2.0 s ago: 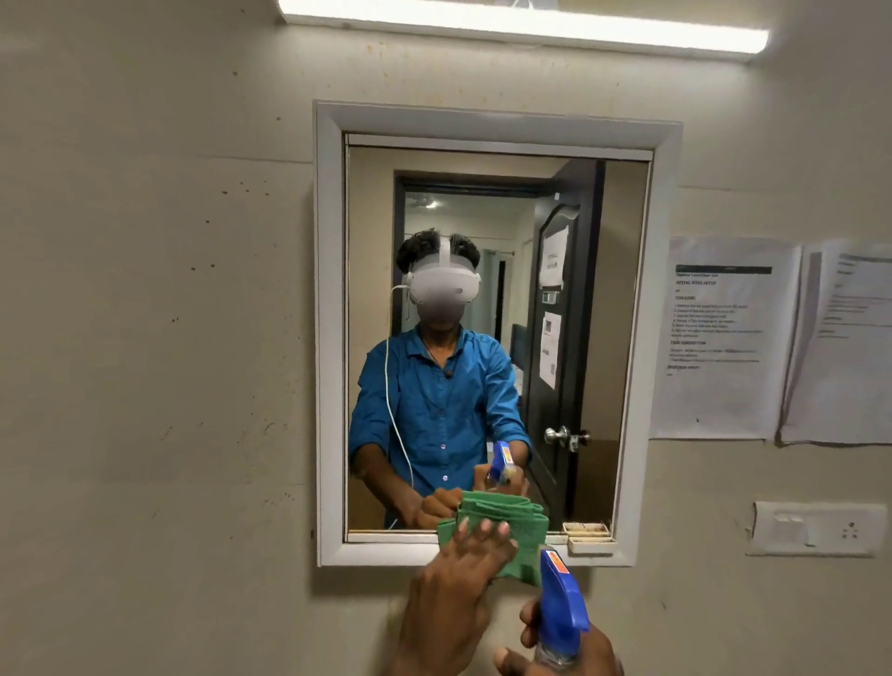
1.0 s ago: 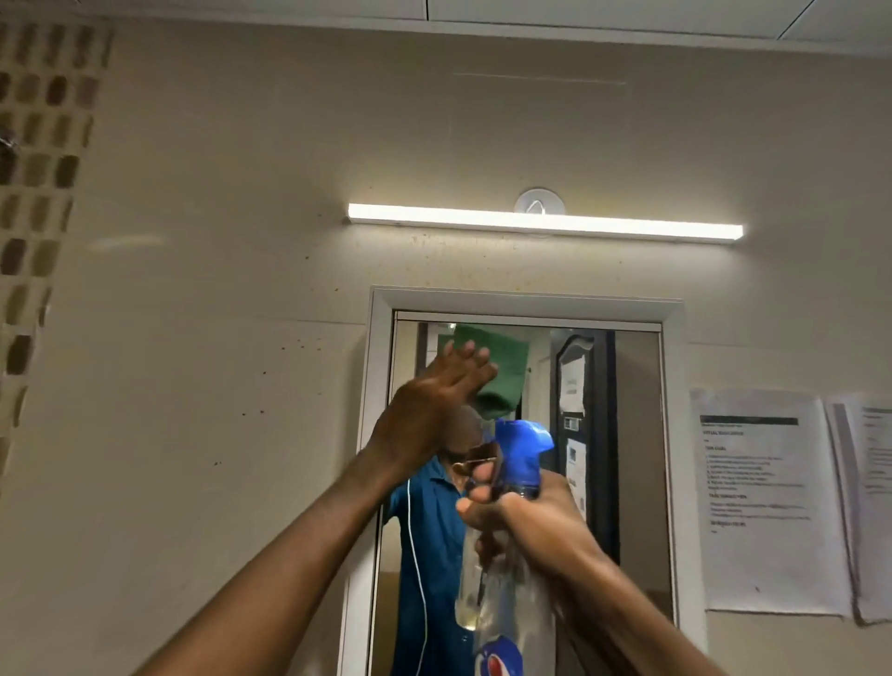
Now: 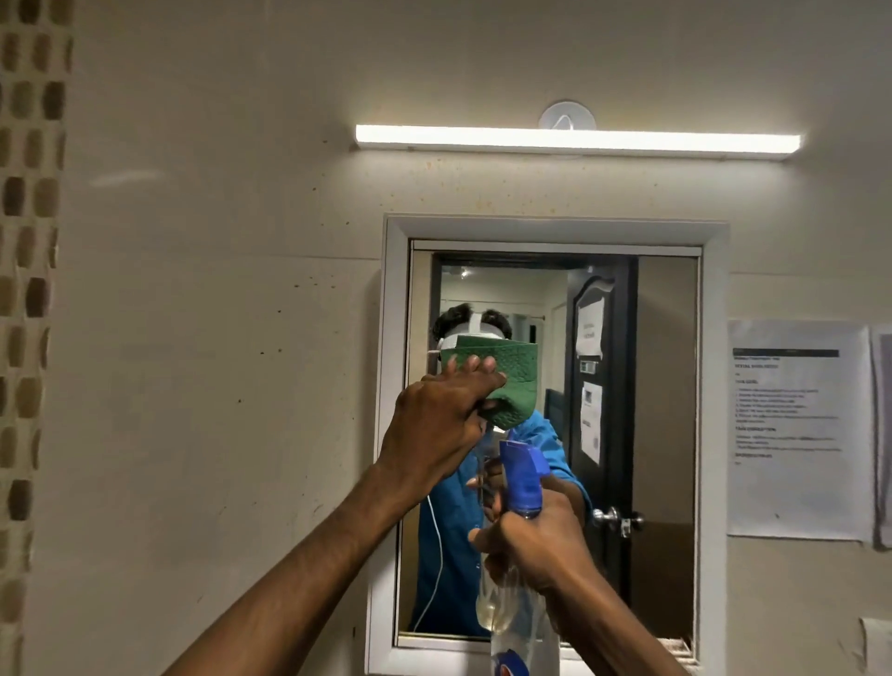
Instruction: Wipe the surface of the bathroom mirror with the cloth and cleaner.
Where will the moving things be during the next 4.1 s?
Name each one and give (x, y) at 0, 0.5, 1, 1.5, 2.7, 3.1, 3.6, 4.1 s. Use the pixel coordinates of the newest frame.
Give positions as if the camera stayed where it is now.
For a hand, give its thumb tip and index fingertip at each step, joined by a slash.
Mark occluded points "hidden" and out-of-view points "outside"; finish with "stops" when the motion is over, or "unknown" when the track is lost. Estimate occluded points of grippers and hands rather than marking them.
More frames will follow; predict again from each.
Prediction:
green cloth: (499, 382) (496, 439) (491, 513) (485, 587) (436, 240) (438, 276) (433, 349) (431, 421)
clear spray bottle with blue nozzle: (523, 602) (514, 673) outside outside (471, 512) (450, 486) (459, 555) (460, 651)
left hand: (480, 405)/(502, 372) (465, 468)/(497, 429) (467, 558)/(496, 509) (460, 649)/(497, 589) (429, 280)/(439, 232) (425, 307)/(447, 277) (412, 387)/(440, 352) (417, 460)/(436, 425)
right hand: (484, 529)/(486, 511) (466, 602)/(474, 582) outside/(480, 675) outside (438, 413)/(443, 392) (419, 397)/(423, 387) (428, 453)/(429, 444) (431, 570)/(430, 564)

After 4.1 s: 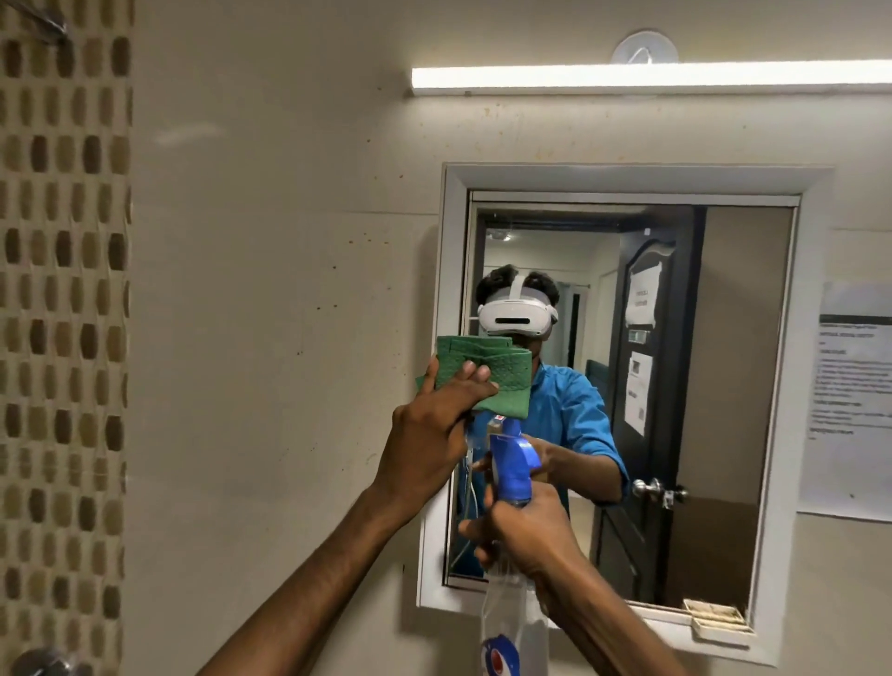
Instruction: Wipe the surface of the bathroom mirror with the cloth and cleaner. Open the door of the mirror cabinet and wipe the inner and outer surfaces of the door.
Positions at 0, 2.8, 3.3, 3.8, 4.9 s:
mirrored cabinet door with white back: (616, 407) hidden hidden hidden (374, 433)

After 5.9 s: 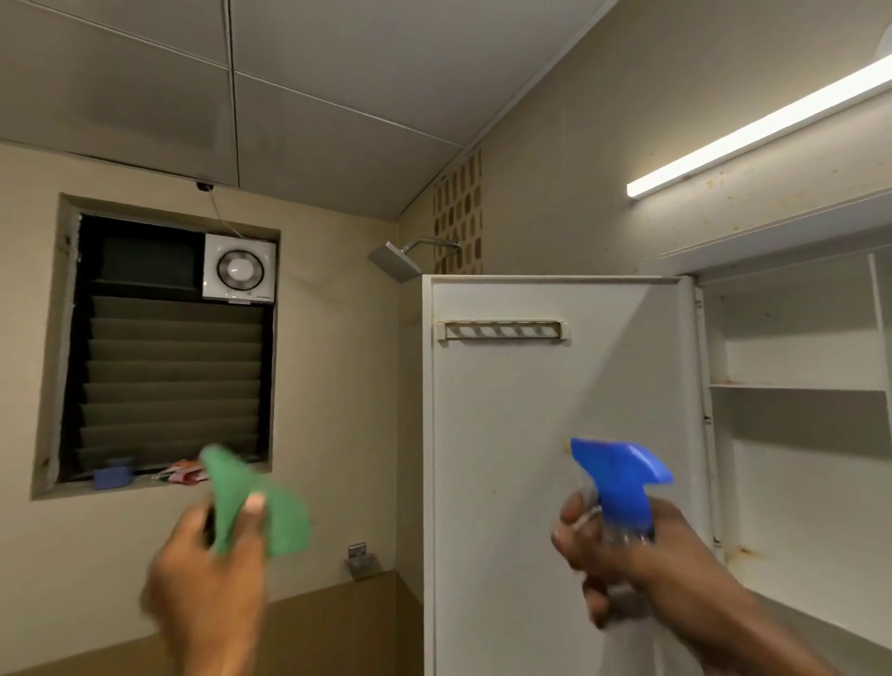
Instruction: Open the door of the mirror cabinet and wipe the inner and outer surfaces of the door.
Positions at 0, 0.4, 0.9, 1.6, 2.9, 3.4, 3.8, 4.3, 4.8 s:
green cloth: hidden (415, 263) (424, 256) (418, 296) (544, 272) (638, 271) (670, 273) (682, 298) (687, 340)
clear spray bottle with blue nozzle: hidden (541, 474) (518, 453) (572, 457) (690, 454) (747, 451) (754, 488) (728, 510) (752, 572)

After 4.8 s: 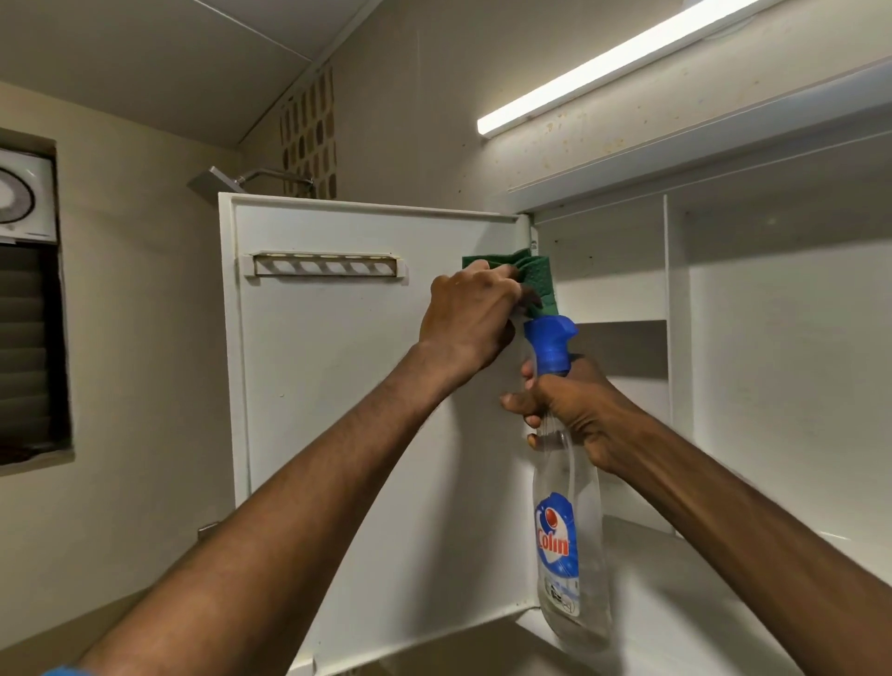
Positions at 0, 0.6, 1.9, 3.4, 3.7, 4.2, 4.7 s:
green cloth: (521, 279) (527, 340) (531, 531) (513, 217) (481, 284) (480, 306) (479, 342)
clear spray bottle with blue nozzle: (564, 491) (582, 595) outside (526, 560) (507, 528) (515, 543) (530, 578)
left hand: (511, 301)/(541, 284) (506, 368)/(539, 350) (504, 571)/(541, 545) (481, 215)/(500, 163) (462, 306)/(490, 278) (470, 331)/(481, 315) (485, 366)/(494, 341)
right hand: (505, 402)/(518, 376) (511, 492)/(521, 457) outside/(541, 675) (465, 451)/(483, 410) (449, 428)/(463, 393) (461, 454)/(471, 426) (476, 485)/(486, 456)

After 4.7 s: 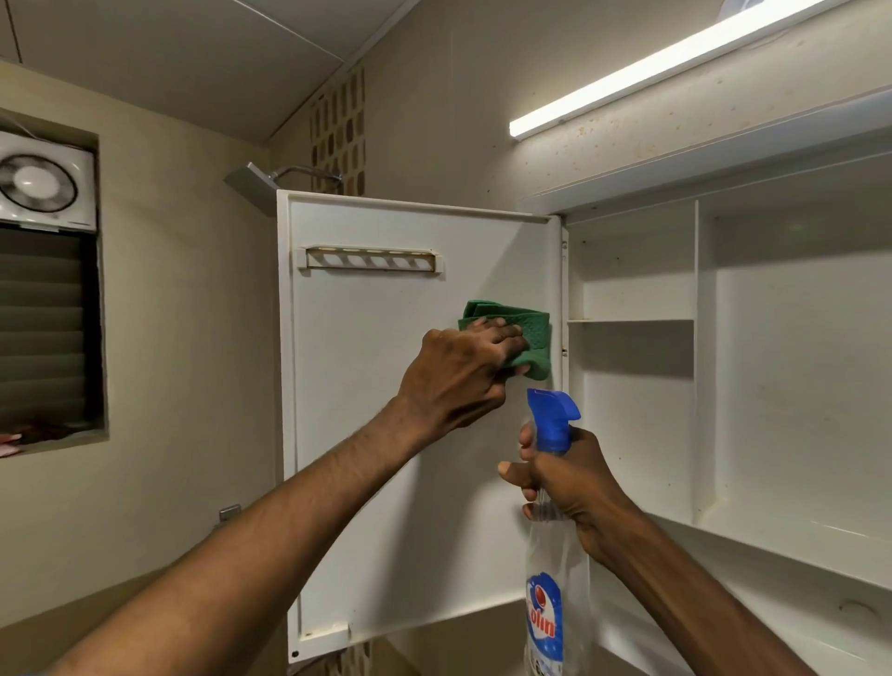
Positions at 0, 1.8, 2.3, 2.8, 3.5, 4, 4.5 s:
green cloth: (511, 336) (523, 546) hidden hidden (466, 290) (461, 340) (457, 395)
clear spray bottle with blue nozzle: (555, 557) outside hidden hidden (480, 527) (495, 562) (499, 633)
left hand: (517, 358)/(525, 335) (527, 587)/(539, 555) unknown
right hand: (504, 470)/(514, 443) outside/(531, 662) unknown

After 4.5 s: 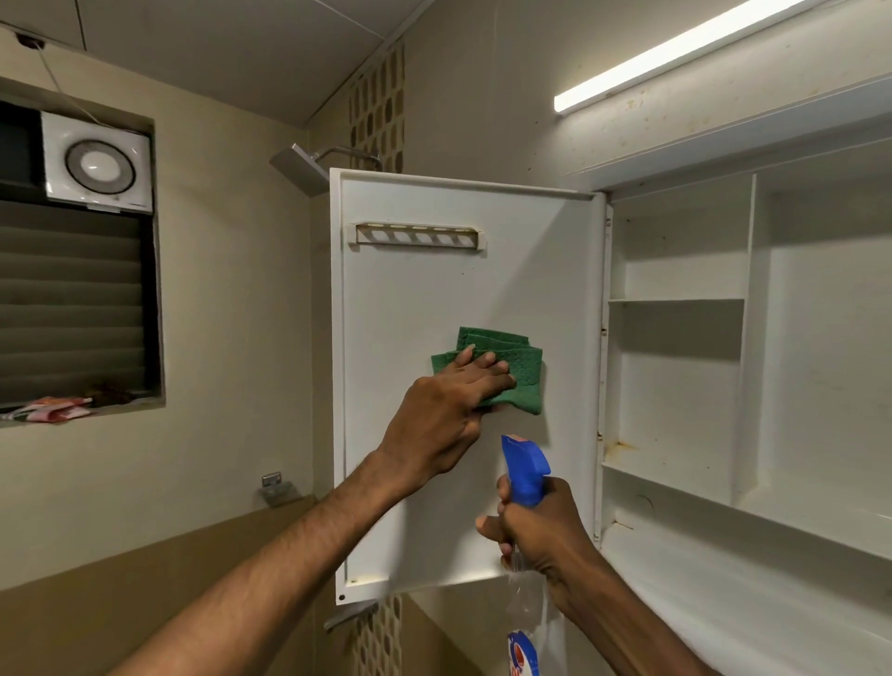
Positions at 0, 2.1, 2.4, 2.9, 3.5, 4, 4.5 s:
green cloth: (496, 369) (413, 317) (440, 253) (424, 300) (413, 377) (409, 451) (405, 518)
clear spray bottle with blue nozzle: (532, 592) (576, 532) (485, 494) (439, 508) (449, 589) outside outside
left hand: (475, 403)/(511, 374) (399, 303)/(413, 326) (411, 283)/(456, 249) (379, 334)/(442, 296) (376, 411)/(429, 377) (367, 492)/(424, 452) (378, 556)/(423, 521)
right hand: (494, 522)/(496, 498) (519, 539)/(527, 505) (435, 425)/(450, 387) (390, 442)/(405, 410) (400, 523)/(412, 493) (397, 615)/(408, 584) (407, 675)/(412, 645)

